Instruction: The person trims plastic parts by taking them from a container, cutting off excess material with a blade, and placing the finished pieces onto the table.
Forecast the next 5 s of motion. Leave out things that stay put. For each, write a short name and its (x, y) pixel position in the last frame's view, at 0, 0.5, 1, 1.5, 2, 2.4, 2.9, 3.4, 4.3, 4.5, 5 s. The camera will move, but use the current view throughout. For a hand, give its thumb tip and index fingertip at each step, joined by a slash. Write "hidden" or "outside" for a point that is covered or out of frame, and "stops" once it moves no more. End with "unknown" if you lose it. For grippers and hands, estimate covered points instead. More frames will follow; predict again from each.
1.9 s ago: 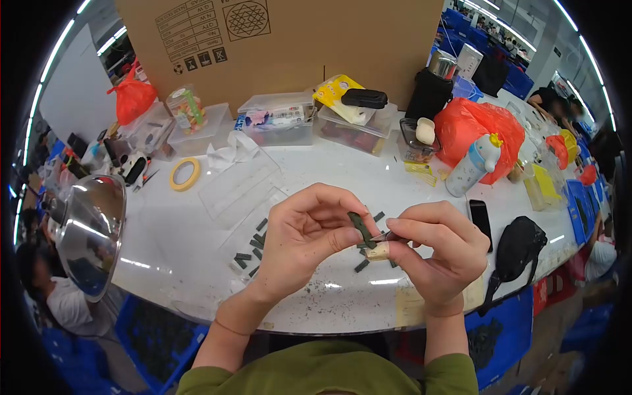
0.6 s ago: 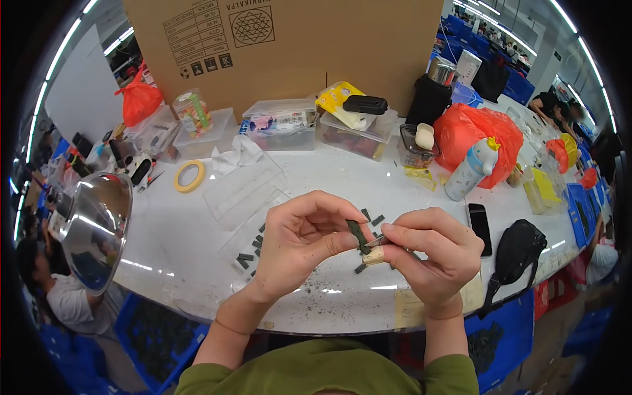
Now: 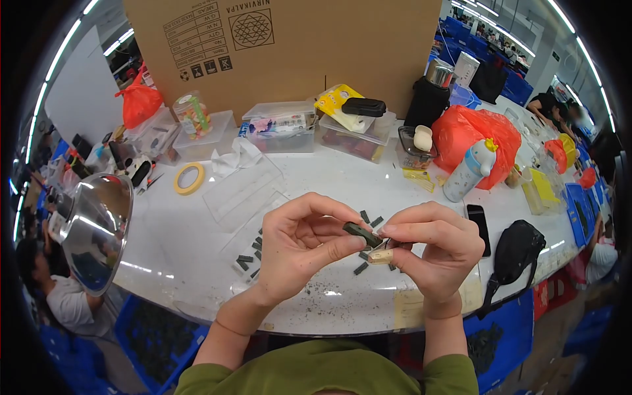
small metal trimming blade: (385, 242) (386, 239) (372, 242) (372, 243) (371, 244) (371, 244) (371, 243) (373, 245) (388, 236) stops
left hand: (358, 247)/(352, 212) (357, 244)/(367, 215) (354, 241)/(352, 208) (354, 243)/(352, 211) (353, 242)/(352, 212) (353, 242)/(351, 212) (353, 242)/(347, 213) (353, 246)/(349, 216) (357, 252)/(339, 230) (358, 253)/(341, 233) (361, 253)/(345, 236)
right hand: (379, 251)/(384, 233) (387, 249)/(387, 232) (377, 249)/(381, 234) (377, 248)/(382, 234) (376, 248)/(381, 237) (376, 247)/(383, 236) (375, 246)/(383, 234) (374, 251)/(380, 235) (386, 239)/(395, 225) (387, 243)/(394, 228) (388, 244)/(397, 232)

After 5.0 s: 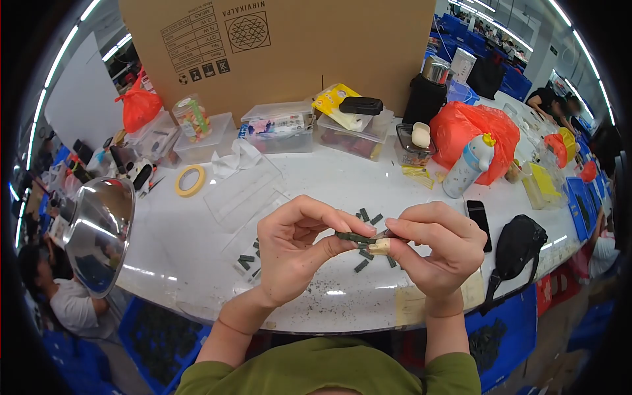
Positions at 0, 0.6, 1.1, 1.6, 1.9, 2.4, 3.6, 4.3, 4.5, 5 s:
small metal trimming blade: (382, 235) (385, 232) (380, 233) (381, 233) (383, 233) (382, 239) (360, 245) (378, 236) (378, 234) (372, 232)
left hand: (356, 248)/(340, 230) (357, 250)/(340, 232) (354, 250)/(339, 236) (355, 250)/(339, 235) (356, 251)/(338, 236) (356, 252)/(337, 236) (351, 236)/(351, 239) (343, 242)/(346, 243) (339, 238)/(345, 232) (338, 229)/(343, 201)
right hand: (384, 238)/(391, 226) (386, 235)/(393, 222) (382, 239)/(390, 227) (382, 239)/(390, 227) (384, 239)/(391, 228) (379, 251)/(383, 238) (365, 250)/(363, 238) (382, 239)/(387, 230) (382, 239)/(388, 230) (375, 237)/(377, 225)

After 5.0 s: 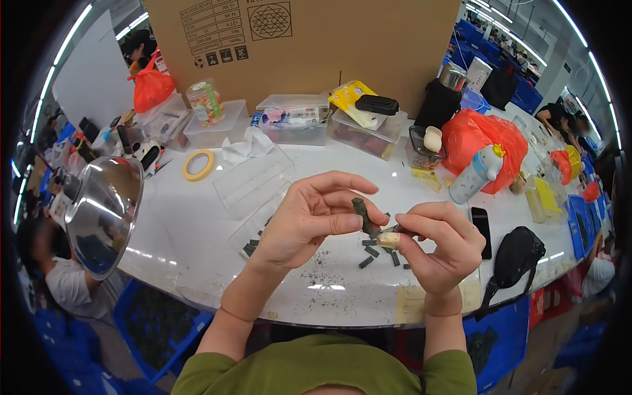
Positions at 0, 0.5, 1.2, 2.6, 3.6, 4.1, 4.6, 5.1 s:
dark green plastic part: (365, 217) (374, 239) hidden hidden (381, 244) stops
small metal trimming blade: (391, 229) (401, 239) (404, 246) (404, 242) (400, 246) (399, 247) stops
left hand: (360, 224)/(368, 197) (369, 253)/(360, 233) unknown
right hand: (394, 234)/(397, 223) (400, 244)/(408, 231) (403, 249)/(413, 238) (406, 246)/(411, 234) (398, 255)/(408, 239) unknown

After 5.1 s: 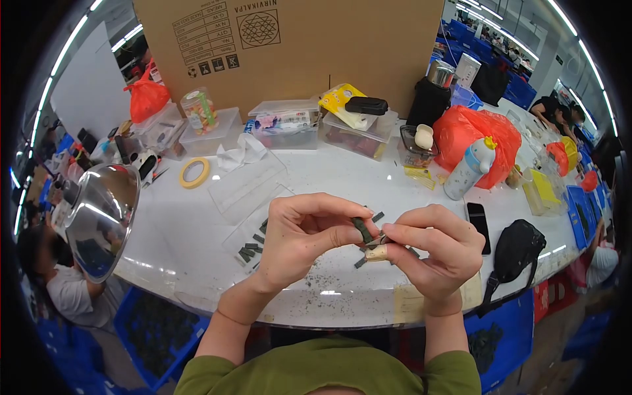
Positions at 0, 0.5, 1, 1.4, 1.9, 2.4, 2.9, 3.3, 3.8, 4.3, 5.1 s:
dark green plastic part: (364, 232) (363, 233) (366, 231) (365, 238) (364, 236) (365, 240) (359, 219) (360, 228) (364, 231) stops
small metal trimming blade: (379, 239) (377, 237) (394, 232) (384, 241) (382, 244) (380, 247) (393, 233) (380, 240) stops
left hand: (359, 239)/(368, 212) (358, 238)/(367, 212) (360, 240)/(365, 209) (362, 247)/(369, 212) (363, 243)/(370, 215) (362, 248)/(378, 212) (358, 230)/(369, 194) (358, 234)/(364, 204) (361, 241)/(365, 211) (362, 241)/(364, 212) (364, 237)/(371, 212)
right hand: (379, 247)/(385, 233) (379, 247)/(385, 230) (390, 240)/(398, 221) (380, 251)/(389, 232) (385, 249)/(389, 236) (384, 254)/(384, 238) (394, 239)/(398, 221) (382, 246)/(387, 227) stops

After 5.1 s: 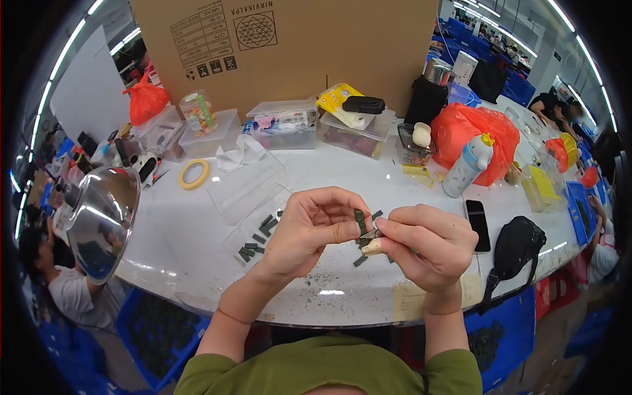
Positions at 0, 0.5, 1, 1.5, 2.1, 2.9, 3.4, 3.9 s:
dark green plastic part: (361, 225) (360, 222) (364, 224) (366, 227) (349, 254) (343, 266) (342, 267) hidden
small metal trimming blade: (371, 234) (371, 229) (373, 231) (375, 234) (358, 256) (351, 268) hidden hidden
left hand: (360, 234)/(365, 209) (358, 229)/(364, 206) (360, 228)/(366, 207) (361, 234)/(368, 210) (346, 262)/(350, 252) (336, 269)/(347, 266) (336, 268)/(346, 266) unknown
right hand: (374, 241)/(381, 226) (374, 235)/(382, 223) (377, 238)/(386, 225) (380, 240)/(387, 228) (366, 263)/(360, 256) (358, 270)/(353, 269) stops

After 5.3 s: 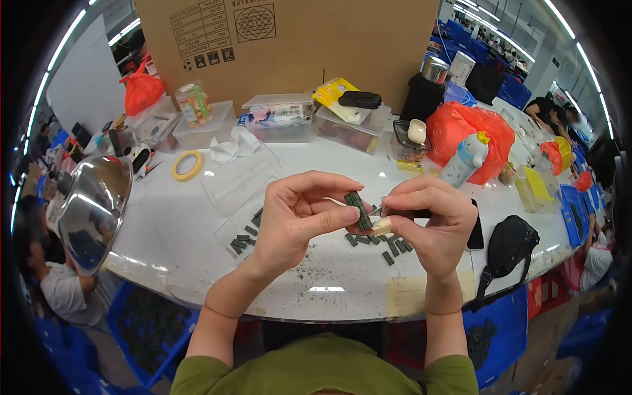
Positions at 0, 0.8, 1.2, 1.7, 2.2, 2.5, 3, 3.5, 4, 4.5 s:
dark green plastic part: (358, 211) (355, 215) (354, 218) (354, 216) (356, 221) (367, 232) (362, 228) stops
small metal trimming blade: (378, 211) (373, 217) (374, 219) (381, 219) (383, 217) (390, 230) (388, 225) (386, 227) (387, 228) (392, 232)
left hand: (350, 222)/(356, 186) (351, 223)/(357, 188) (347, 230)/(348, 193) (350, 233)/(343, 207) (350, 237)/(346, 218) (356, 244)/(355, 229) (354, 243)/(353, 225) (352, 244)/(346, 222) (353, 247)/(349, 230) (354, 242)/(352, 220)
right hand: (381, 222)/(386, 206) (370, 226)/(376, 211) (371, 229)/(377, 211) (379, 227)/(387, 209) (382, 225)/(390, 209) (389, 237)/(394, 218) (384, 234)/(393, 219) (381, 235)/(389, 219) (383, 237)/(391, 220) (387, 243)/(394, 224)

